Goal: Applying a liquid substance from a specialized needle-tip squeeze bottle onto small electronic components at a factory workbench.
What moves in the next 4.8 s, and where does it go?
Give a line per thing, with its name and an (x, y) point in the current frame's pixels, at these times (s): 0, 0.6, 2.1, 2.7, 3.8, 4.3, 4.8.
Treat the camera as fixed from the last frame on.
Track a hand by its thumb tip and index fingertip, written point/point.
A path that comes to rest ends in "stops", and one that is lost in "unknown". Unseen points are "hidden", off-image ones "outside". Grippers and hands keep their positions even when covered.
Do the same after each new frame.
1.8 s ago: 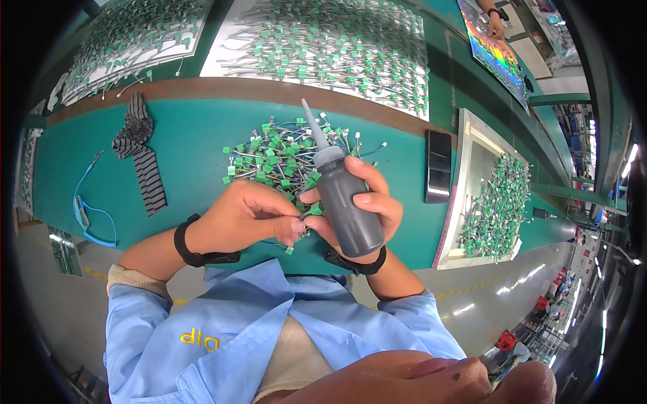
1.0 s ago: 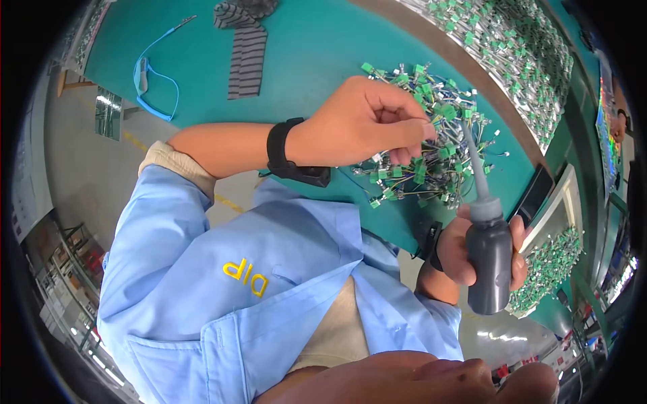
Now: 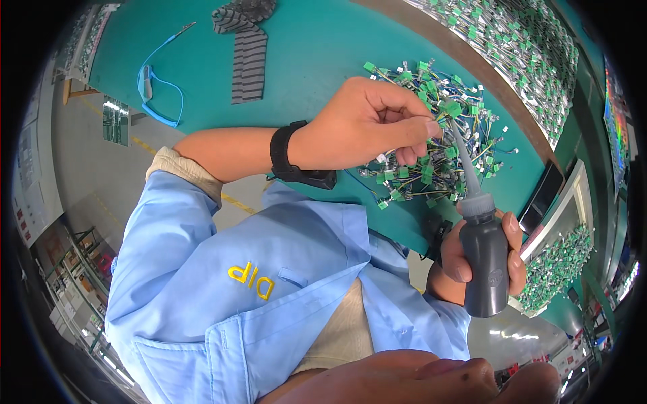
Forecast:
dark needle-tip squeeze bottle: (483, 251) (483, 248) (483, 253) (484, 262) (472, 245) stops
left hand: (429, 130)/(434, 136) (430, 128)/(436, 137) (437, 121)/(440, 143) (430, 106)/(434, 120) unknown
right hand: (457, 288)/(516, 265) (461, 278)/(518, 253) (456, 273)/(517, 266) (463, 297)/(523, 274) (433, 248)/(500, 255) (435, 248)/(503, 254) (435, 255)/(504, 249)

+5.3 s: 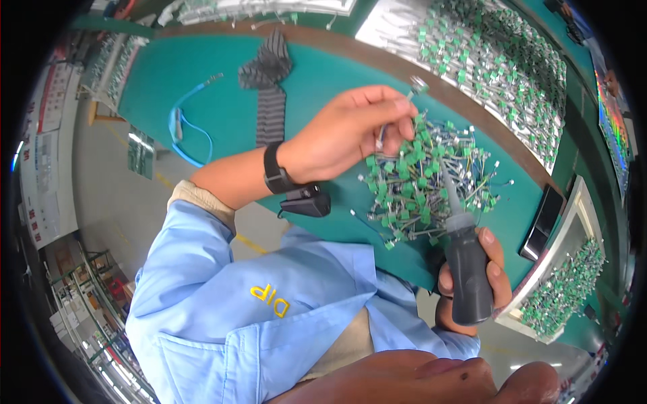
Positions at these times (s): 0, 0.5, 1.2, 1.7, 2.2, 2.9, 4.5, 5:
dark needle-tip squeeze bottle: (466, 263) (470, 256) (477, 266) (476, 281) (487, 292) (506, 242) (471, 288) (469, 285)
small green circuit board with wires: (411, 95) outside hidden hidden hidden hidden hidden hidden
small green circuit board with wires: hidden hidden hidden hidden (493, 177) (461, 216) (435, 166) (436, 166)
left hand: (402, 102)/(411, 114) outside outside (497, 156)/(508, 163) (481, 158)/(485, 164) (416, 231)/(440, 217) (420, 179)/(419, 182) (420, 182)/(420, 182)
right hand: (438, 276)/(498, 264) (434, 270)/(503, 259) (440, 286)/(505, 269) (433, 290)/(508, 291) (443, 308)/(514, 314) (485, 250)/(534, 245) (439, 312)/(512, 293) (436, 313)/(507, 296)

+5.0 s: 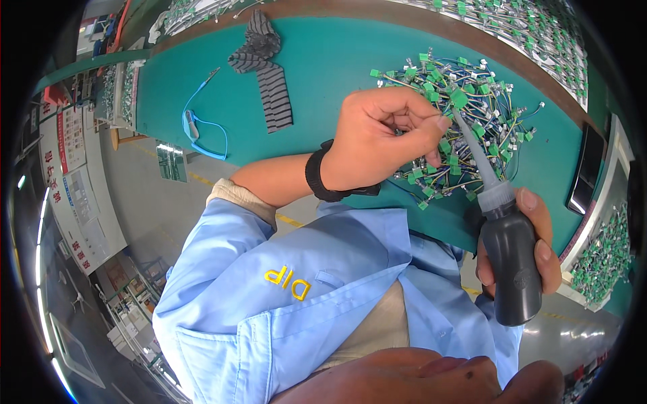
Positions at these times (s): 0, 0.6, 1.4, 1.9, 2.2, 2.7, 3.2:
dark needle-tip squeeze bottle: (508, 248) (507, 249) (508, 250) (527, 257) (532, 170) (565, 236) (538, 162)
small green circuit board with wires: (452, 107) (451, 107) (451, 104) (452, 96) (473, 143) (462, 124) (475, 141)
left hand: (438, 128)/(438, 128) (437, 128)/(437, 128) (436, 125)/(438, 127) (437, 107)/(448, 128) (452, 138)/(457, 172) (450, 124)/(454, 156) (457, 141)/(457, 177)
right hand: (473, 284)/(554, 263) (479, 292)/(555, 275) (481, 308)/(551, 302) (487, 276)/(558, 268) (494, 165)/(557, 161) (502, 159)/(569, 171) (492, 146)/(561, 150)

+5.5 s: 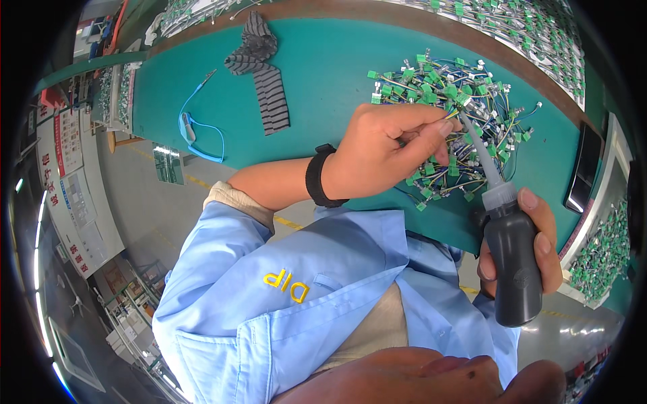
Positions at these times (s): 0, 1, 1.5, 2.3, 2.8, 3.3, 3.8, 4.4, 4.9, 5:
dark needle-tip squeeze bottle: (511, 248) (509, 249) (525, 267) (533, 246) (533, 241) (556, 238) (552, 233) (552, 225) (543, 208) (535, 203)
grey striped cloth: (261, 69) (261, 69) (261, 69) (261, 69) (261, 69) (261, 69) (268, 67) (340, 81) (425, 86) (432, 89)
small green circuit board with wires: (454, 111) (456, 110) (426, 66) outside outside hidden hidden hidden hidden hidden
left hand: (442, 127)/(454, 125) (442, 128)/(456, 134) (410, 63)/(438, 89) outside outside unknown
right hand: (474, 279)/(551, 250) (481, 287)/(559, 263) (485, 289)/(560, 272) (489, 268)/(563, 239) (490, 265)/(564, 232) (526, 243)/(580, 236) (533, 242)/(584, 227) (532, 240)/(586, 214) (523, 241)/(578, 183) (513, 240)/(568, 175)

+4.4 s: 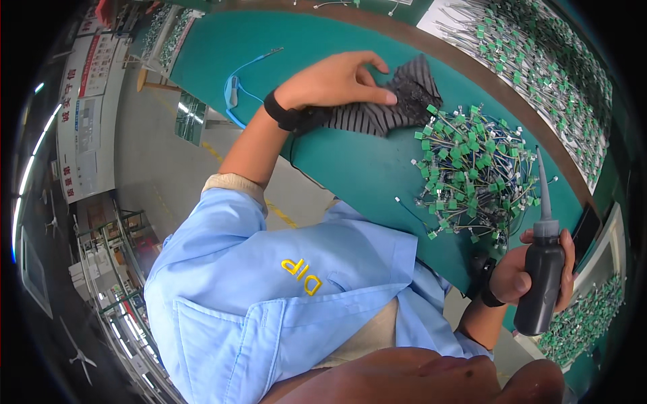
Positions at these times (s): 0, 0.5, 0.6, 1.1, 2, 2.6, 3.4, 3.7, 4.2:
dark needle-tip squeeze bottle: (543, 273) (538, 258) (533, 253) (531, 245) (585, 249) (582, 258) (570, 259) (547, 245) (547, 232)
grey striped cloth: (396, 103) (473, 135) (477, 139) (474, 138) (361, 69) stops
small green circuit board with wires: hidden hidden hidden hidden hidden (531, 193) (534, 211) (514, 217) (503, 223)
left hand: (385, 96)/(384, 72) (459, 131)/(470, 108) (464, 137)/(475, 113) (454, 134)/(476, 110) (352, 35)/(364, 19) (520, 185)/(515, 176) (518, 212)/(525, 204) (490, 225)/(499, 216) (493, 223)/(490, 225)
right hand: (525, 281)/(571, 271) (518, 280)/(570, 246) (510, 278)/(564, 237) (503, 269)/(555, 225) (585, 276)/(605, 237) (580, 271)/(604, 247) (542, 243)/(590, 269) (518, 222)/(569, 246) (516, 221)/(577, 219)

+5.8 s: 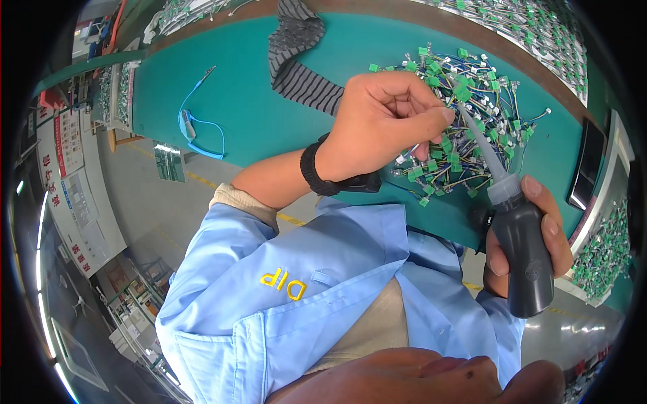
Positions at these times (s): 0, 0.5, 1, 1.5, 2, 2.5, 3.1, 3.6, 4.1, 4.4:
dark needle-tip squeeze bottle: hidden (521, 239) (520, 240) (521, 237) (542, 188) (536, 257) (521, 242) (522, 243) (527, 235) (532, 241)
small green circuit board with wires: (455, 101) (456, 101) (456, 99) (457, 98) (478, 152) (462, 108) (464, 107) (464, 108) (465, 103) outside

